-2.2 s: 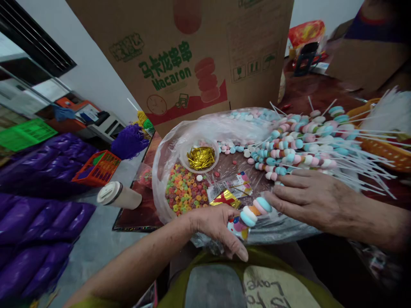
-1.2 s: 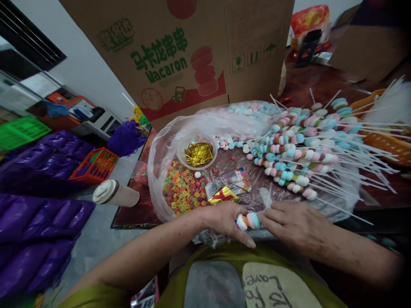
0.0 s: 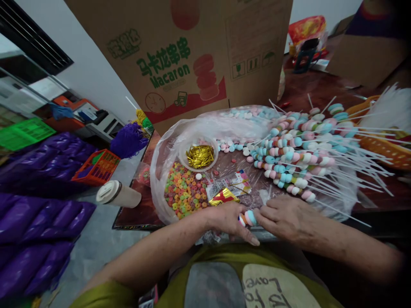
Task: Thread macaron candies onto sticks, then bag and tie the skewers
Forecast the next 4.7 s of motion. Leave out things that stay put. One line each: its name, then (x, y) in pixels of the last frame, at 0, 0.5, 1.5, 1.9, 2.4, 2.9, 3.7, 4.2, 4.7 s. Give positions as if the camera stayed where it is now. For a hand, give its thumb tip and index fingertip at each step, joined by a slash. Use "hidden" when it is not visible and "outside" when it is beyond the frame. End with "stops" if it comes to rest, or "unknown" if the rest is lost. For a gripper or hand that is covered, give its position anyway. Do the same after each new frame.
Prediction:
pastel candy skewer: (246, 219) (242, 219) (235, 218) (224, 219) (213, 217) (217, 216) (207, 243) (213, 230) (218, 219)
clear printed candy bag: (240, 220) (235, 219) (236, 218) (231, 214) (220, 213) (220, 212) (207, 243) (213, 230) (218, 219)
gold twist tie: hidden hidden hidden hidden hidden hidden hidden (235, 186) (229, 195)
left hand: (262, 250)/(250, 232) (246, 244)/(236, 230) (236, 244)/(234, 229) (247, 238)/(241, 225) (227, 205)/(232, 213) (220, 202)/(220, 215) (234, 231)/(226, 228) (213, 200)/(215, 209) (227, 195)/(229, 200)
right hand: (265, 220)/(260, 221) (267, 220)/(261, 224) (271, 207)/(273, 218) (253, 209)/(252, 212) (249, 190)/(256, 200) (233, 199)/(228, 188) (238, 227)/(228, 226) (238, 185)/(238, 190) (235, 202)/(237, 210)

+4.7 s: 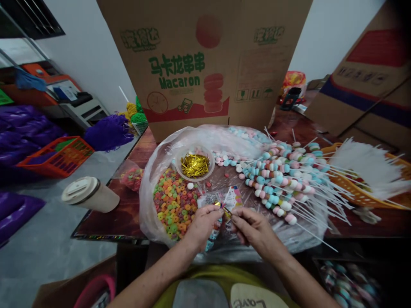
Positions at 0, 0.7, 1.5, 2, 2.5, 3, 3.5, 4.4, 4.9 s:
pastel candy skewer: (213, 234) (217, 244) (223, 257) (223, 211) (203, 200) hidden hidden hidden hidden
clear printed candy bag: (213, 234) (217, 244) (223, 257) (223, 213) (204, 202) hidden hidden hidden hidden
clear printed candy bag: hidden hidden hidden hidden hidden hidden (233, 200) (250, 219) (247, 207)
gold twist tie: (227, 210) (229, 216) (228, 232) (220, 228) (213, 223) hidden hidden hidden hidden
left hand: (226, 210)/(224, 215) (235, 218)/(235, 223) (229, 240)/(232, 230) (201, 198)/(225, 207) (217, 217)/(228, 226) (258, 231)/(248, 235) (228, 190)/(228, 193) (246, 235)/(244, 223) (236, 210)/(232, 222)
right hand: (234, 218)/(233, 226) (235, 223)/(231, 202) (231, 245)/(222, 244) (234, 230)/(230, 235) (214, 221)/(219, 241) unknown

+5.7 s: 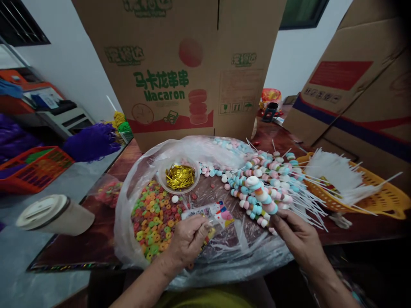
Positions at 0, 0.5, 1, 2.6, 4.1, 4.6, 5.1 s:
pastel candy skewer: (261, 193) (243, 201) (253, 216) (262, 213) hidden (251, 205) (257, 222)
clear printed candy bag: (220, 221) (219, 228) (218, 227) (225, 233) (227, 233) (225, 228) (217, 227)
left hand: (207, 227)/(207, 239) (215, 237)/(214, 240) (205, 232)/(208, 241) (210, 237)/(207, 249) (209, 238)/(210, 244) (209, 236)/(211, 243) (201, 235)/(208, 237)
right hand: (272, 221)/(269, 217) (229, 224)/(232, 234) (282, 233)/(269, 224) (273, 239)/(266, 231) unknown

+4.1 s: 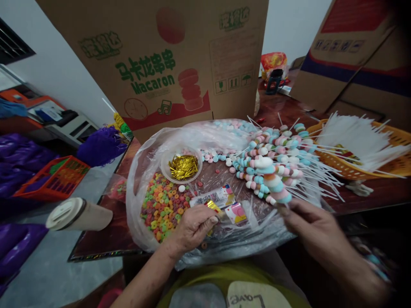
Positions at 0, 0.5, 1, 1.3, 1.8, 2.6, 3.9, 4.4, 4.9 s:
pastel candy skewer: hidden (256, 184) (264, 200) (261, 209) (248, 223) (232, 232) (204, 258) (192, 268) (214, 234)
clear printed candy bag: (233, 214) (232, 210) (223, 209) (224, 210) (240, 224) (231, 232) (207, 254) (192, 268) (218, 233)
left hand: (215, 220)/(218, 226) (216, 219)/(219, 225) (207, 219)/(215, 219) (207, 217)/(214, 220) (222, 223)/(224, 219) (249, 257)/(240, 242) (227, 244)/(228, 253) (219, 250)/(212, 259) (210, 235)/(213, 239)

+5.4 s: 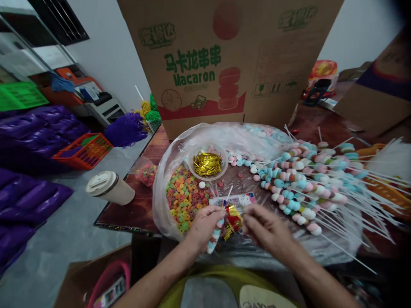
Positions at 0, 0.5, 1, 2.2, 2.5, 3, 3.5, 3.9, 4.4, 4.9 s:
pastel candy skewer: (216, 234) (215, 250) (216, 248) (228, 200) (215, 203) hidden hidden hidden hidden hidden
clear printed candy bag: (216, 234) (215, 250) (216, 248) (228, 200) (215, 205) hidden hidden hidden hidden hidden
clear printed candy bag: hidden hidden hidden hidden (242, 203) (247, 203) (251, 202) (249, 220) (260, 221) (253, 209)
gold twist tie: (241, 214) (225, 220) (224, 218) (216, 220) (214, 220) hidden hidden hidden hidden hidden
left hand: (226, 211)/(225, 216) (226, 225)/(223, 238) (227, 217)/(225, 231) (187, 204)/(210, 221) (218, 213)/(231, 224) (260, 217)/(254, 209) (241, 193)/(241, 197) (252, 231)/(244, 227) (261, 230)/(255, 231) (238, 212)/(243, 215)
right hand: (246, 213)/(246, 222) (229, 224)/(220, 203) (230, 225)/(225, 205) (227, 211)/(231, 227) (216, 218)/(220, 236) unknown

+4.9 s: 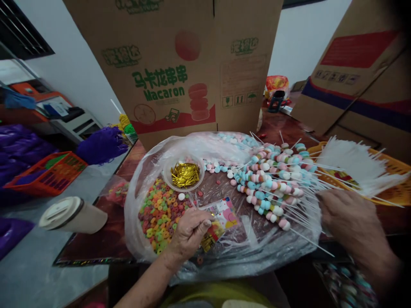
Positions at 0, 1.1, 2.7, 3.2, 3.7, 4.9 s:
pastel candy skewer: hidden hidden (256, 228) (257, 219) (250, 241) (212, 254)
clear printed candy bag: (222, 217) (220, 224) (220, 222) (224, 223) (239, 241) (221, 246)
left hand: (209, 223)/(215, 225) (206, 225)/(210, 230) (205, 222)/(209, 226) (208, 224)/(213, 231) (223, 235)/(225, 238) (222, 253)/(223, 255)

